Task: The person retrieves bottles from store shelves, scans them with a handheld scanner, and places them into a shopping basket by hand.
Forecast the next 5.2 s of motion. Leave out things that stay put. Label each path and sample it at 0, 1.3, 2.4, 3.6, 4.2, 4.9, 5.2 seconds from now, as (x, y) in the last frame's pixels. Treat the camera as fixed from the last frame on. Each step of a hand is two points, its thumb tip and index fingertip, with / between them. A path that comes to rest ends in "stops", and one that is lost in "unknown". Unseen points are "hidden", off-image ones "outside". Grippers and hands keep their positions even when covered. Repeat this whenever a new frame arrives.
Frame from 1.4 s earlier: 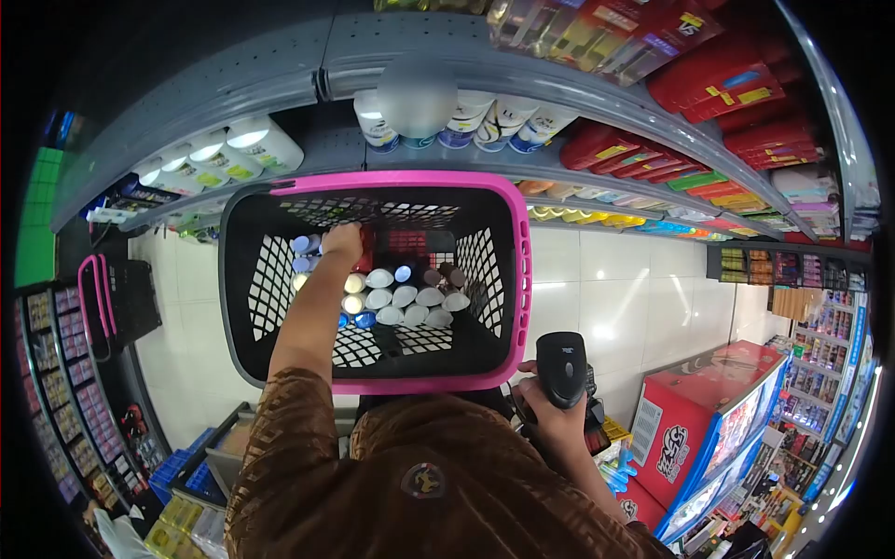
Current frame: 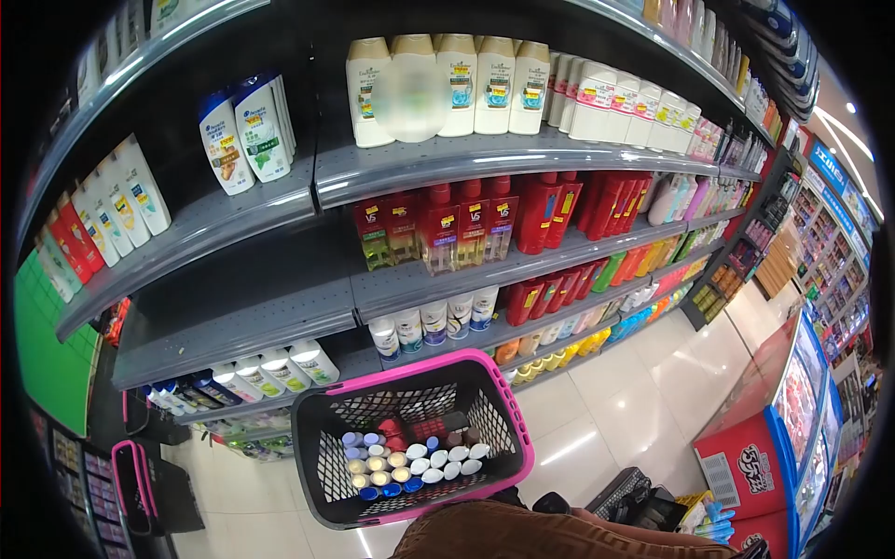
black handheld barcode scanner: hidden (551, 498) (513, 471) (558, 433) (497, 500) (565, 443) (564, 423)
red VS pump bottle with purple label: (439, 232) (439, 232) (439, 232) (429, 308) (453, 479) (513, 450) (508, 416)
left hand: outside outside/(397, 556) (454, 497)/(452, 495) (452, 316)/(406, 300) (372, 414)/(403, 412) (482, 375)/(498, 376) (541, 394)/(501, 380)

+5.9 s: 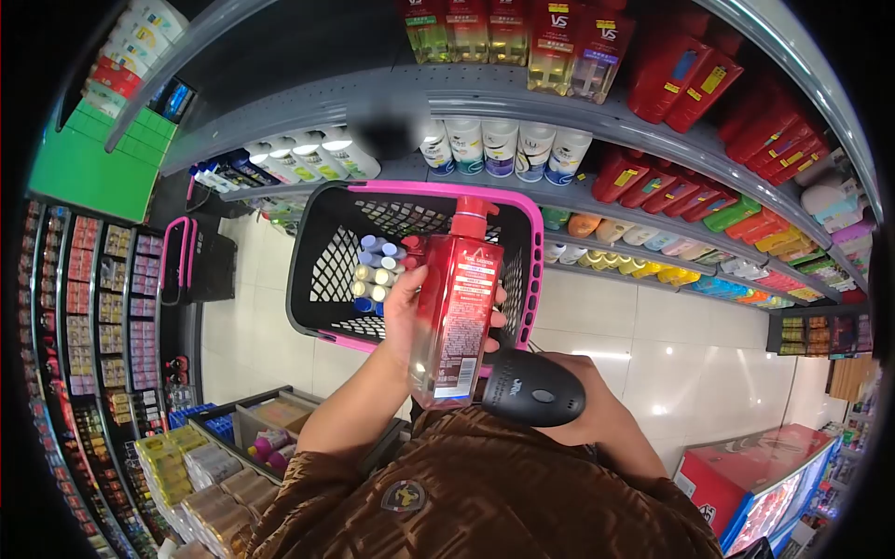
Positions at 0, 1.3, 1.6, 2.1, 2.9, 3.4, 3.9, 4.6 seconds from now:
black handheld barcode scanner: (533, 389) (572, 301) (551, 287) (532, 322) (561, 333) (573, 329) (586, 350) (616, 349)
red VS pump bottle with purple label: (454, 314) (493, 282) (479, 280) (460, 254) (449, 263) hidden hidden hidden
red VS pump bottle with yellow base: (555, 49) (555, 49) (555, 49) (555, 49) (555, 49) (555, 49) (552, 50) (496, 180)
left hand: (415, 263)/(489, 266) (396, 199)/(448, 185) (413, 237)/(428, 214) (444, 247)/(438, 232) (430, 266)/(433, 261) (476, 135)/(475, 103) outside (473, 94)/outside
right hand: (520, 417)/(519, 376) (571, 314)/(530, 292) (544, 291)/(521, 287) (506, 332)/(509, 323) (532, 350)/(536, 335) (543, 348)/(542, 340) (557, 371)/(557, 358) (569, 370)/(581, 339)

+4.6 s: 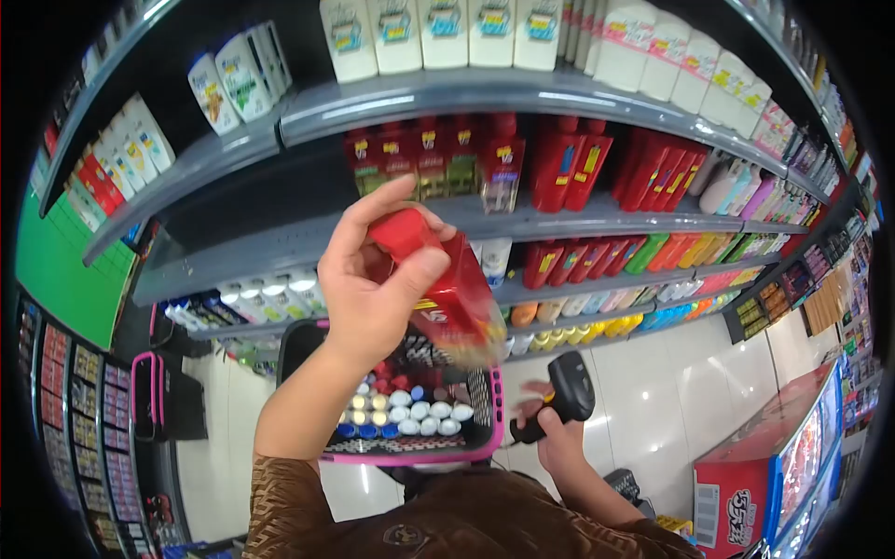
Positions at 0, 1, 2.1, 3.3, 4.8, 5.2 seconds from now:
black handheld barcode scanner: (569, 387) (502, 421) (537, 434) (493, 424) (505, 429) (527, 410)
red VS pump bottle with yellow base: (450, 296) (442, 402) (395, 438) (394, 358) hidden hidden
left hand: (442, 255)/(413, 189) (387, 300)/(400, 310) (356, 386)/(356, 379) (396, 345)/(381, 337) (401, 354)/(399, 350) (500, 191)/(478, 148)
right hand: (539, 413)/(542, 392) (459, 453)/(472, 421) (523, 468)/(520, 409) (483, 444)/(495, 422) (496, 448)/(500, 427) (518, 434)/(517, 411)

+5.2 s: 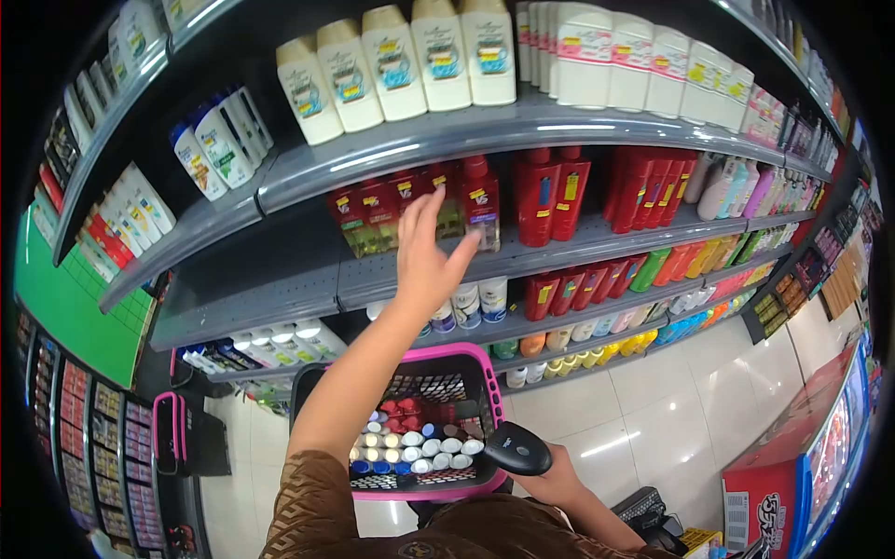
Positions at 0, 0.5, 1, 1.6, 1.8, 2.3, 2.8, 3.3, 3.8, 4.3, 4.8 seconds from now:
black handheld barcode scanner: (517, 449) (555, 451) (575, 443) (427, 507) (376, 508) (377, 461) (480, 426) (568, 430) (576, 443) (552, 463) (525, 473)
red VS pump bottle with purple label: (481, 210) (488, 205) (431, 291) (391, 462) (359, 459) (347, 435) (423, 422) (448, 398) (438, 409) stops
left hand: (470, 238)/(443, 198) (509, 195)/(484, 157) (427, 327)/(327, 267) (350, 405)/(387, 378) (318, 405)/(350, 382) (303, 393)/(313, 380) (365, 387)/(375, 374) (440, 400)/(438, 387) (431, 417)/(431, 405) (431, 435)/(427, 425) (430, 432)/(425, 428)
right hand: (508, 473)/(508, 450) (541, 474)/(541, 455) (550, 465)/(554, 451) (430, 528)/(424, 488) (379, 526)/(378, 495) (354, 471)/(370, 456) (476, 427)/(460, 428) (557, 439)/(552, 439) (565, 450)/(561, 452) (537, 468)/(536, 468) (509, 477)/(510, 476)

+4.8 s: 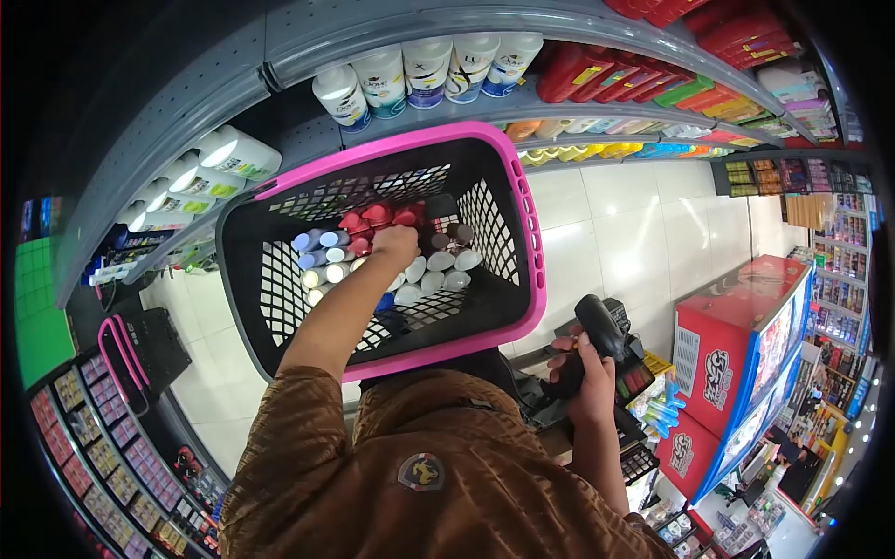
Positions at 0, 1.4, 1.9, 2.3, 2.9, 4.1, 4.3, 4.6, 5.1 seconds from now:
black handheld barcode scanner: (600, 327) (238, 392) (265, 393) (321, 403) (459, 337) (356, 497) (344, 487) (380, 437) (359, 402)
red VS pump bottle with yellow-green base: outside outside outside outside (571, 300) (512, 340) (472, 287) (455, 203) (430, 214)
left hand: (415, 251)/(406, 244) (271, 419)/(273, 400) (301, 420)/(301, 401) (361, 416)/(358, 394) (501, 347)/(507, 314) (390, 521)/(380, 500) (379, 512)/(369, 491) (415, 462)/(402, 438) (393, 427)/(383, 409)

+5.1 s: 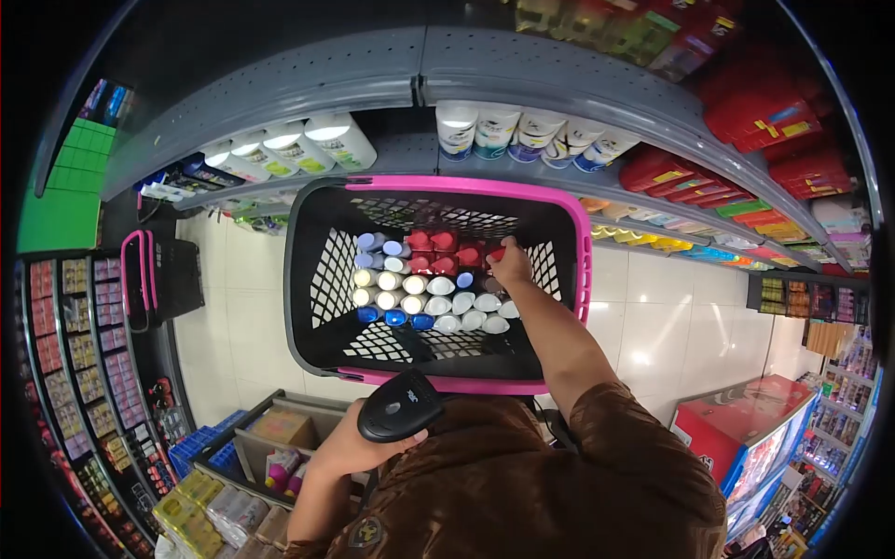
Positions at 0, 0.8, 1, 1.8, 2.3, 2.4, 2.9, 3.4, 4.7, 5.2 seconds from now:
black handheld barcode scanner: (400, 407) (382, 388) (416, 410) (402, 431) (478, 481) (499, 476) (483, 459) (414, 446) (459, 426) (478, 444)
red VS pump bottle with amber base: outside outside outside (587, 29) (598, 411) (600, 412) (615, 344) (519, 241) (516, 274) (516, 274)
left hand: (426, 438)/(419, 419) (398, 431)/(394, 411) (439, 450)/(434, 427) (430, 466)/(425, 441) (477, 514)/(488, 484) (495, 512)/(502, 488) (494, 501)/(498, 469) (424, 486)/(422, 452) (469, 467)/(468, 437) (498, 478)/(496, 447)
right hand: (488, 259)/(504, 243) (491, 270)/(497, 248) (628, 59)/(655, 6) (719, 12)/outside (682, 332)/(645, 325) (676, 334)/(639, 327) (681, 294)/(656, 271) (513, 240)/(523, 222) (509, 323)/(509, 297) unknown

